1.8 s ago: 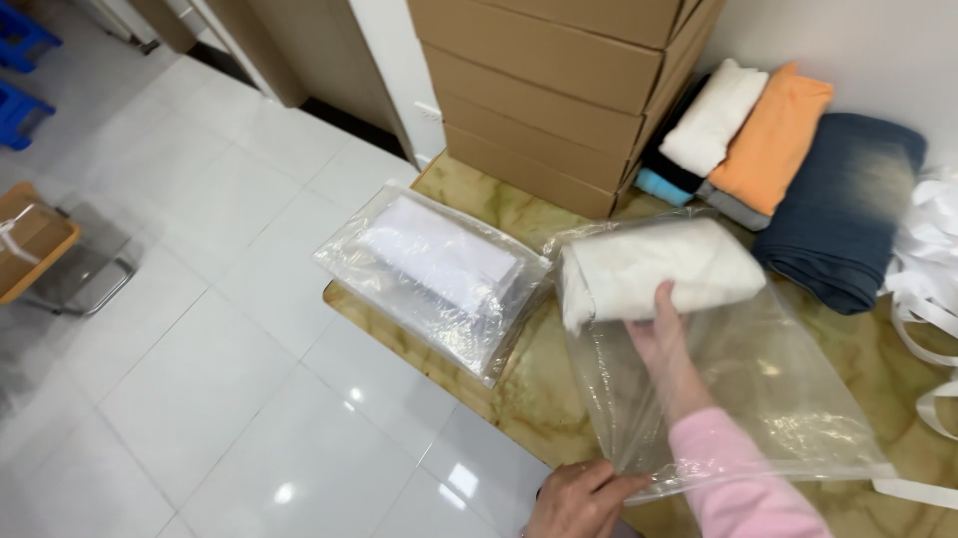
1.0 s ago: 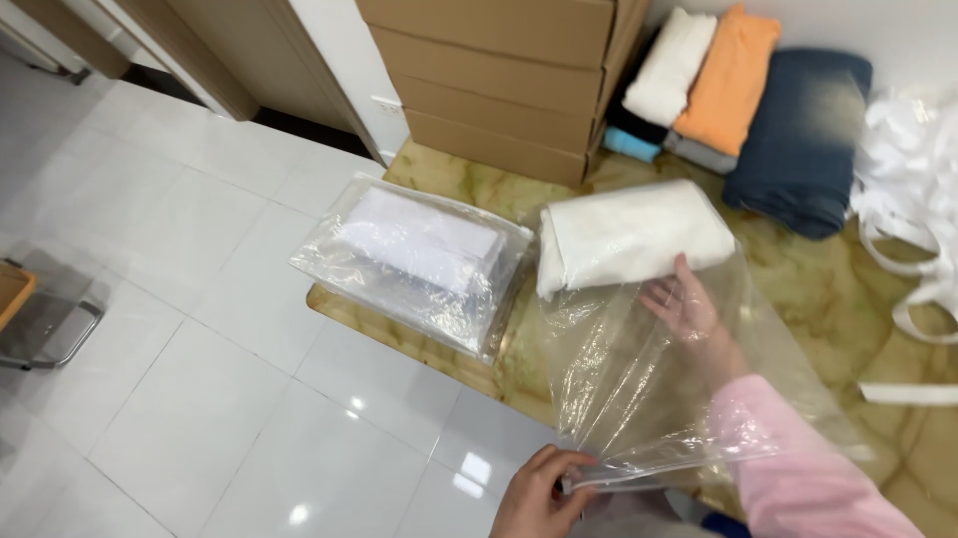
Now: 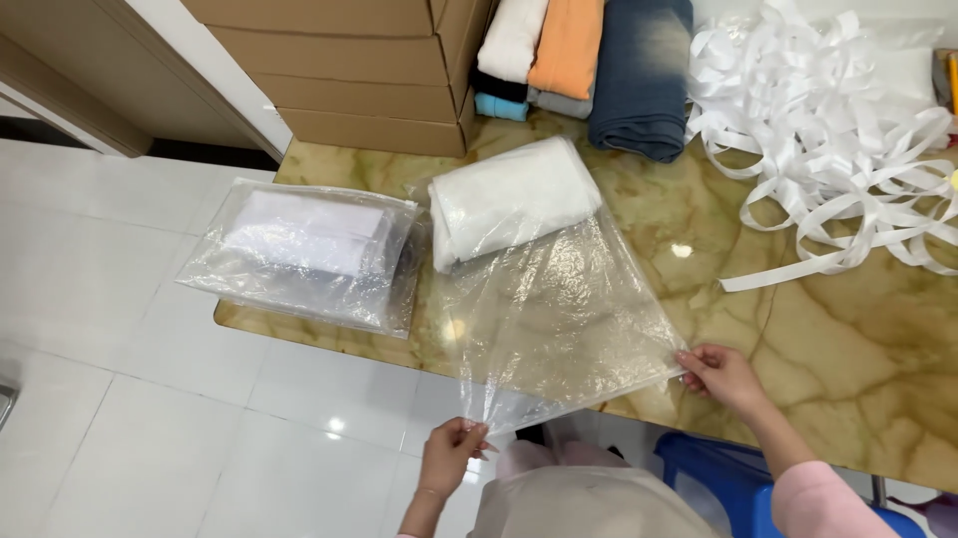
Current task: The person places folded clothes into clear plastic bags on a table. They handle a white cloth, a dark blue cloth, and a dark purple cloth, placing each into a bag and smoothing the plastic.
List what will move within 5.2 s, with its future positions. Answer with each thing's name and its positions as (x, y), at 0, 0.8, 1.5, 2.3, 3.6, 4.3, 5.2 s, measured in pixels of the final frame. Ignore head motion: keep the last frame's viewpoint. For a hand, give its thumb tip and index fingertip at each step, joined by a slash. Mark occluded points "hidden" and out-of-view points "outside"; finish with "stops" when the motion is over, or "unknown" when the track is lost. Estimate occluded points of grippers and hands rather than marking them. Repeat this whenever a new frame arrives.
folded white cloth: (513, 200) (524, 211) (524, 211) (524, 211) (554, 316) (545, 301) (545, 313)
clear plastic zip bag: (539, 284) (548, 293) (550, 296) (555, 300) (554, 316) stops
left hand: (486, 427)/(483, 436) (482, 433)/(494, 434) (484, 442)/(490, 448) (430, 360)/(481, 330) (443, 310)/(451, 334) (548, 288)/(532, 248) (438, 349)/(416, 337)
right hand: (677, 352)/(684, 369) (580, 424)/(563, 422) (690, 392)/(679, 394) (672, 311)/(617, 291) (671, 313)/(660, 316) (552, 294)/(563, 252) (613, 318)/(667, 306)

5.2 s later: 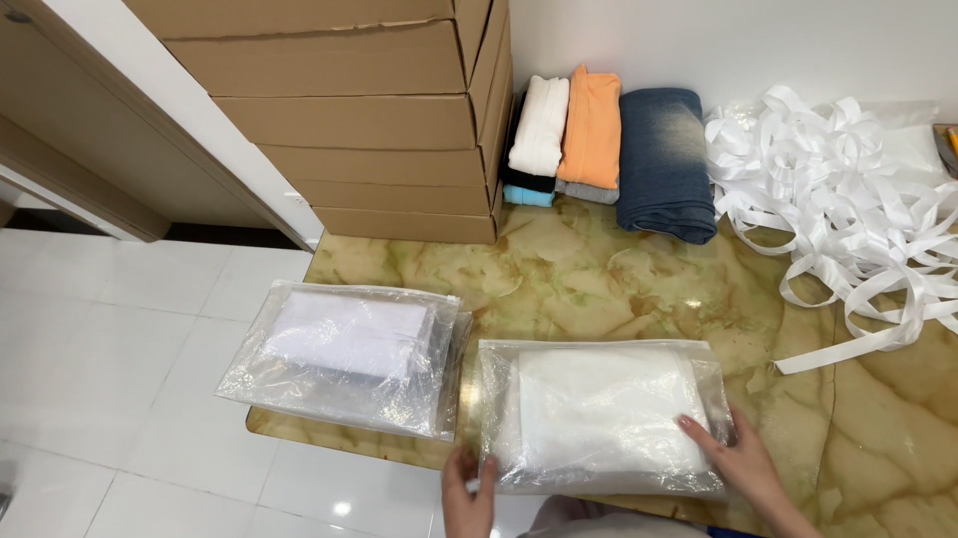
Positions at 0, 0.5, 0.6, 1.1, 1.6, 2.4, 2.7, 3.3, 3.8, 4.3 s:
folded white cloth: (603, 414) (603, 414) (602, 414) (574, 342) (375, 226) (392, 258) stops
clear plastic zip bag: (603, 414) (605, 414) (604, 414) (577, 345) (389, 237) (407, 265) (389, 259) stops
left hand: (491, 458)/(464, 442) (517, 415)/(505, 418) (519, 416)/(498, 414) (459, 358)/(449, 361) (289, 236)/(289, 232) (310, 255)/(291, 237) (414, 283)/(425, 261) (623, 344)/(608, 307) (628, 345)/(616, 313) (715, 286)/(723, 277)
right hand: (682, 421)/(731, 401) (685, 427)/(688, 418) (684, 428)/(705, 419) (657, 382)/(657, 348) (445, 248)/(468, 223) (456, 262)/(468, 262) (550, 320)/(549, 320) (771, 374)/(758, 371) (922, 264)/(920, 263) outside

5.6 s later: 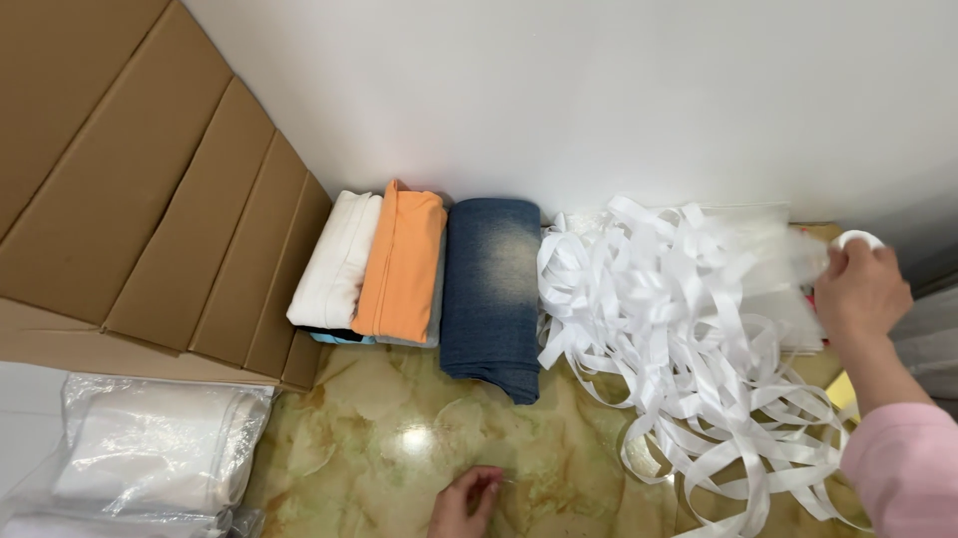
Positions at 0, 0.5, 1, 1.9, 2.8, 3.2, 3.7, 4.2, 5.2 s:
clear plastic zip bag: (763, 276) hidden hidden (418, 457) (448, 535) (467, 524) outside outside outside
tangled white ribbon pile: (666, 321) (666, 321) (666, 321) (666, 321) (688, 346) (663, 298) stops
left hand: (495, 486)/(502, 475) (514, 491)/(523, 483) outside/(539, 474) outside outside outside outside outside outside

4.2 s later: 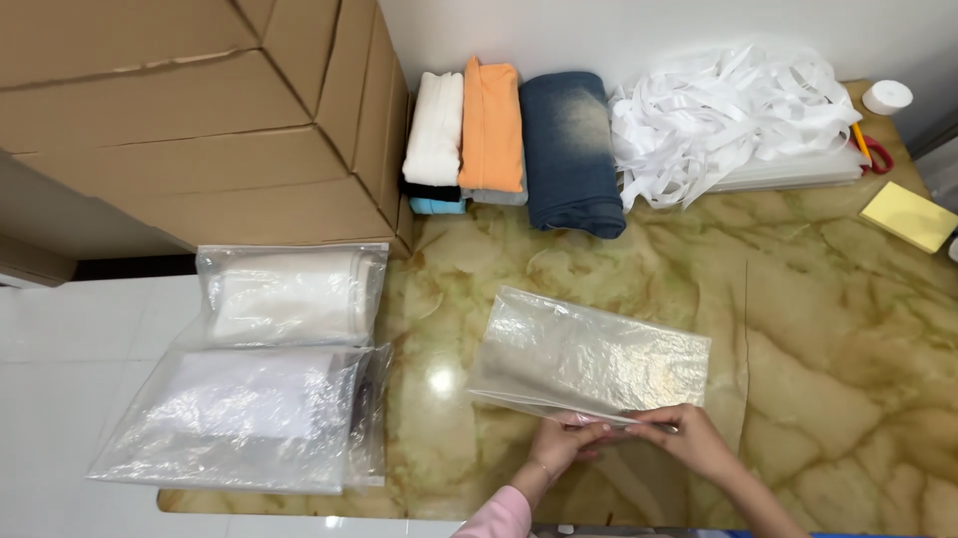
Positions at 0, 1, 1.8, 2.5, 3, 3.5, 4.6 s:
clear plastic zip bag: (588, 363) (652, 401) (724, 365) (736, 340) (736, 339) (723, 335) (753, 321)
left hand: (608, 426)/(606, 422) (617, 304)/(641, 279) (735, 381)/(773, 344) (732, 490)/(736, 490) (702, 496)/(716, 489) (695, 480)/(711, 468) (659, 498)/(654, 494)
right hand: (628, 433)/(620, 419) (712, 500)/(723, 506) (715, 488)/(709, 494) (755, 492)/(781, 473) (727, 504)/(721, 481) (717, 500)/(718, 492) (865, 468)/(849, 419)

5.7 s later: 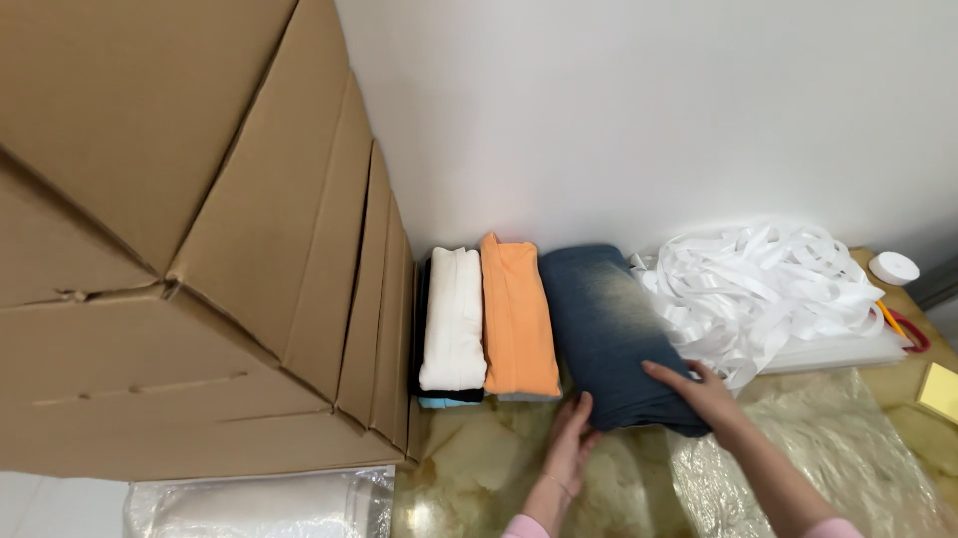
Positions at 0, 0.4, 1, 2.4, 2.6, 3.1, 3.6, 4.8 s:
clear plastic zip bag: (801, 463) (801, 463) (801, 463) (797, 529) outside outside outside outside
folded dark blue jeans: (618, 338) (642, 351) (679, 472) outside outside outside outside outside
left hand: (587, 392)/(589, 384) (626, 363)/(612, 355) outside outside outside outside outside outside
right hand: (648, 365)/(678, 365) (682, 379)/(693, 377) (814, 448)/(735, 440) outside outside outside outside outside

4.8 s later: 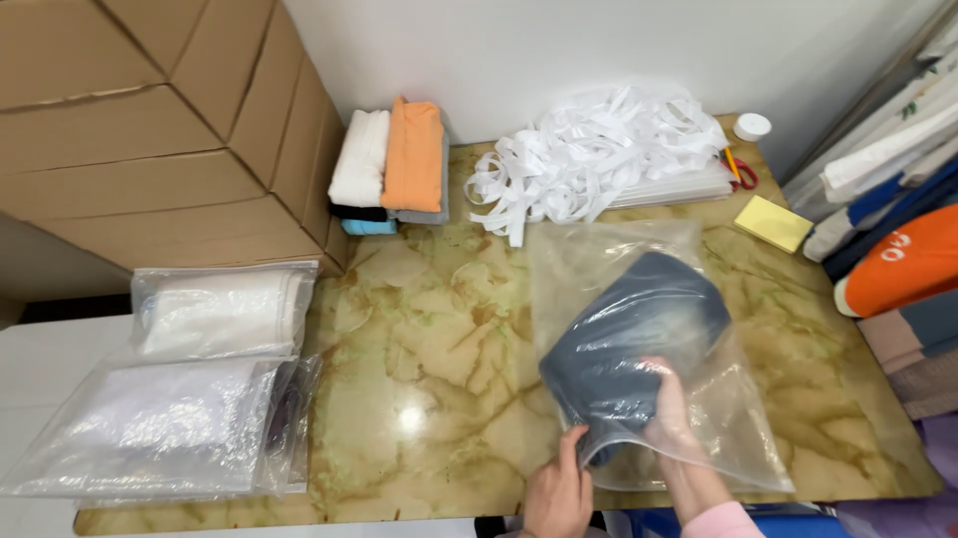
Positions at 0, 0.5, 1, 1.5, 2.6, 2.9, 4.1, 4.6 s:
clear plastic zip bag: (644, 351) (637, 331) (654, 319) (635, 385) (625, 385) (627, 395) (601, 419) (635, 426)
folded dark blue jeans: (635, 351) (618, 272) (597, 249) (623, 316) (605, 300) (605, 300) (605, 300) (611, 351)
left hand: (581, 465)/(583, 426) (598, 431)/(605, 408) unknown
right hand: (639, 367)/(641, 358) (648, 279)/(635, 274) (602, 244)/(601, 264) (611, 330)/(605, 333) (678, 433)/(678, 409) outside (727, 470)/(682, 435) (742, 454)/(717, 451)

